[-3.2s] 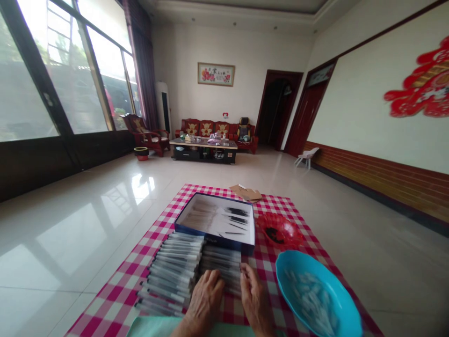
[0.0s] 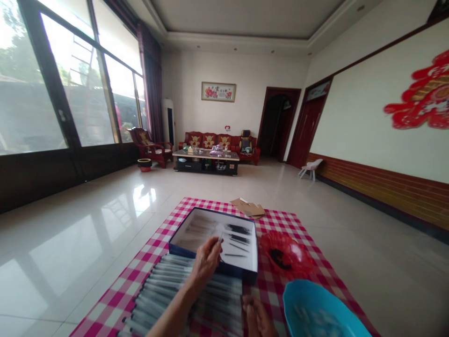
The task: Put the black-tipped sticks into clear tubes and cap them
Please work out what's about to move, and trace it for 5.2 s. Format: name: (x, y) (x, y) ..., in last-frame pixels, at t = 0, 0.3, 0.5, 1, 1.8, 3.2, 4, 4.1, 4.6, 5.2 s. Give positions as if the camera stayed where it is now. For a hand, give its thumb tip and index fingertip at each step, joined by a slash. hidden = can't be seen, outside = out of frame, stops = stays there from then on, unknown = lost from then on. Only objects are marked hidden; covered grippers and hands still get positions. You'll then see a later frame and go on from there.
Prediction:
clear pen tube: (214, 249) (215, 265) (212, 266) (216, 268) (237, 288) (230, 282) (234, 287) (234, 288) (232, 290) (225, 292)
thin black-tipped refill stick: (236, 256) (236, 256) (236, 256) (246, 259) (265, 267) hidden hidden hidden hidden hidden
small black pen tip: hidden hidden hidden hidden hidden hidden (247, 276) (247, 278) (244, 284) (244, 289)
left hand: (219, 241)/(224, 245) (219, 266)/(220, 263) (215, 265)/(217, 262) (216, 266)/(223, 265) (239, 292)/(246, 278) (235, 282)/(237, 270) (240, 287)/(244, 280) (241, 289)/(247, 282) (240, 291)/(247, 289) (238, 291)/(241, 296)

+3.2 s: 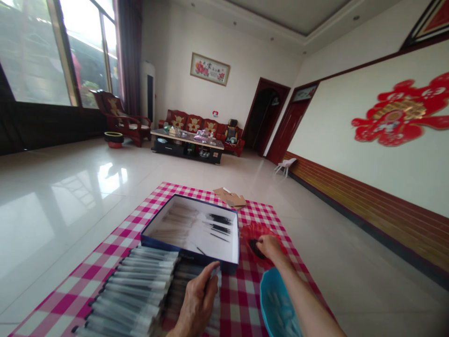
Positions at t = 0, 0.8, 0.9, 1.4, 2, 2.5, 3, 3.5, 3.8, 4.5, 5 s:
clear pen tube: (211, 277) (216, 283) (216, 285) (213, 285) (205, 287) (206, 290) (206, 291) (205, 290) (205, 289) (214, 288) (203, 259)
small black pen tip: hidden (230, 270) (229, 272) (226, 278) (226, 283) (227, 289) (226, 289) (225, 288) (226, 287) (211, 258) (201, 240)
left hand: (217, 278)/(220, 264) (223, 283)/(228, 275) (224, 285)/(230, 278) (222, 286)/(228, 282) (219, 285)/(222, 290) (221, 291)/(224, 299) (220, 290)/(223, 298) (220, 290)/(222, 298) (219, 290)/(223, 295) (222, 290)/(226, 287) (209, 267)/(208, 253)
right hand: (255, 238)/(256, 236) (233, 272)/(231, 263) (233, 274)/(231, 265) (229, 280)/(227, 272) (229, 282)/(226, 279) (233, 281)/(228, 295) (231, 284)/(226, 294) (230, 285)/(225, 296) (232, 287)/(226, 291) (236, 277)/(229, 290) (212, 278)/(198, 303)

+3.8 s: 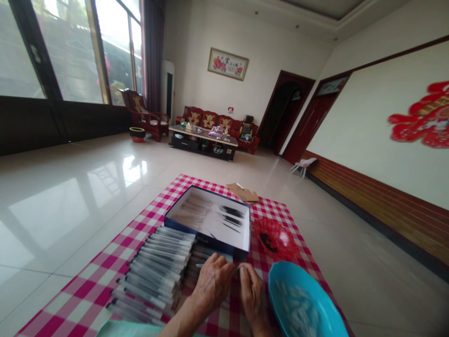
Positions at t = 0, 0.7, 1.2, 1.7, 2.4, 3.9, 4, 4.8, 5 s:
clear pen tube: (219, 268) (227, 268) (218, 242) (230, 256) (241, 273) (234, 277) (230, 280) (214, 252) hidden
small black pen tip: (238, 269) (225, 242) (217, 225) (238, 243) (254, 264) hidden hidden hidden hidden
translucent pen cap: hidden hidden hidden hidden (269, 256) (249, 269) (248, 271) hidden hidden
left hand: (231, 270)/(234, 275) (234, 269)/(238, 268) (224, 248)/(222, 238) (232, 259)/(235, 256) (242, 275)/(245, 285) (235, 279)/(240, 280) (235, 280)/(240, 281) (216, 249)/(216, 255) (216, 249)/(214, 256)
right hand: (243, 269)/(238, 272) (247, 261)/(240, 272) (226, 259)/(213, 277) (280, 281)/(275, 279) (269, 257)/(267, 252) (254, 266)/(250, 261) (256, 267)/(251, 261) (255, 269)/(250, 264) (253, 268)/(248, 263)

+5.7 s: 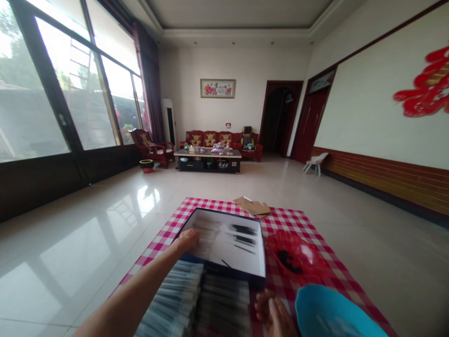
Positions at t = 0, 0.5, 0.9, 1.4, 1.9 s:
clear pen tube: hidden (213, 233) (228, 283) (233, 281) (225, 281)
left hand: (200, 245)/(199, 239) (213, 241)/(216, 232) (232, 285)/(236, 270) (238, 288)/(247, 300) (226, 288)/(235, 301)
right hand: (269, 299)/(265, 293) (270, 299)/(265, 294) (270, 297)/(264, 292) (250, 257)/(248, 255) (221, 256)/(219, 258)

